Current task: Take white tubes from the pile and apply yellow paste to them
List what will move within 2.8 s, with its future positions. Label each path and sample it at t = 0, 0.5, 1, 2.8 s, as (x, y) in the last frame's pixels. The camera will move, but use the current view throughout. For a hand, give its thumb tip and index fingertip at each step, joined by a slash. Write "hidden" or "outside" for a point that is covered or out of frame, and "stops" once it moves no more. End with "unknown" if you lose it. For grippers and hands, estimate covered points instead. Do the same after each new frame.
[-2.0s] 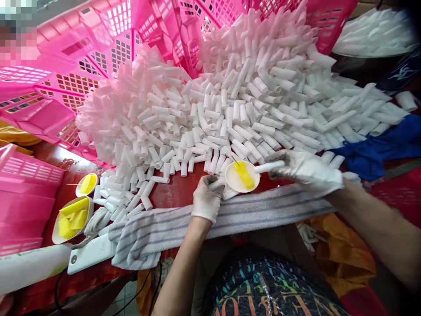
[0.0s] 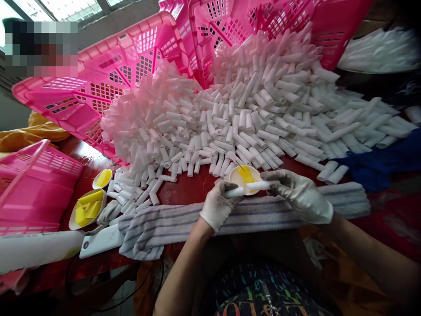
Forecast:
white foam tube: (261, 185) (278, 209) hidden hidden
left hand: (244, 196)/(235, 188) (269, 198)/(274, 213) (206, 164)/(210, 156) (227, 187)/(226, 176)
right hand: (267, 183)/(264, 179) (278, 198)/(282, 209) (269, 159)/(267, 157) (259, 186)/(256, 178)

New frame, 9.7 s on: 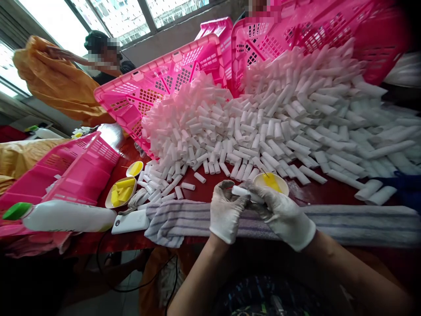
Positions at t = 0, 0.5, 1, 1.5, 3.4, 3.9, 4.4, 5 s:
grey striped towel: (253, 225) (253, 225) (253, 225) (253, 225) (253, 225) (253, 225) (253, 225) (272, 214)
white foam tube: (241, 191) (272, 194) (324, 187) hidden hidden hidden hidden hidden
left hand: (251, 192)/(232, 185) (264, 206)/(260, 192) (278, 211)/(250, 179) (277, 208)/(259, 177) (280, 204)/(261, 178) (278, 205)/(260, 178) (277, 205)/(259, 177) (272, 231)/(271, 216)
right hand: (246, 204)/(242, 185) (279, 190)/(268, 189) (306, 157)/(303, 167) (269, 156)/(270, 164) (311, 179)/(308, 176) (298, 170)/(296, 167) (305, 165)/(301, 164) (304, 200)/(300, 192)

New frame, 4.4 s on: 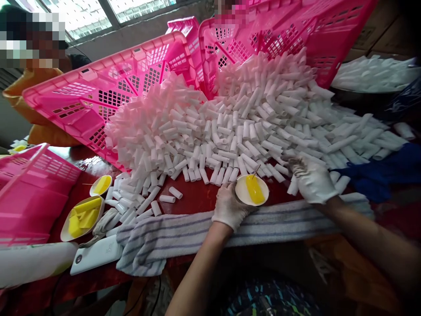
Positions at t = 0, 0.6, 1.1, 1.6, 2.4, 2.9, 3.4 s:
grey striped towel: (247, 225) (254, 223) (248, 215) (245, 216) stops
white foam tube: hidden (278, 196) (303, 167) (258, 181) (261, 189) stops
white foam tube: (167, 199) (167, 199) (167, 199) (167, 199) (192, 193) (212, 188) (234, 195)
left hand: (259, 208)/(239, 181) (256, 237)/(254, 221) (246, 223)/(244, 207) (210, 199)/(212, 193) (184, 194)/(183, 189) (219, 187)/(210, 181) (248, 196)/(239, 189)
right hand: (279, 166)/(276, 164) (281, 199)/(278, 190) (302, 167)/(297, 165) (261, 177)/(258, 179) (261, 191)/(258, 182) unknown

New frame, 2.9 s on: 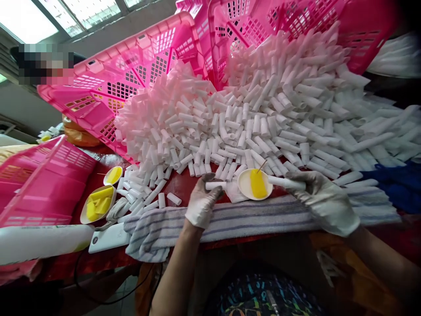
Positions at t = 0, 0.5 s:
white foam tube: (216, 185) (237, 194)
left hand: (222, 185)/(214, 177) (253, 196)/(244, 188)

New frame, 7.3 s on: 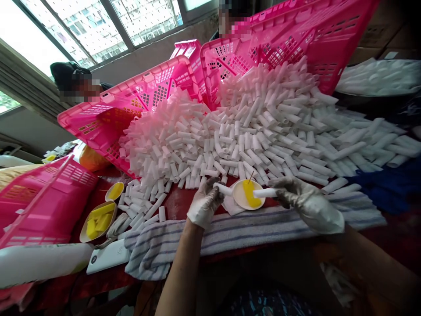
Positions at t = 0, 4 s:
left hand: (221, 186)/(216, 179) (232, 202)/(230, 193)

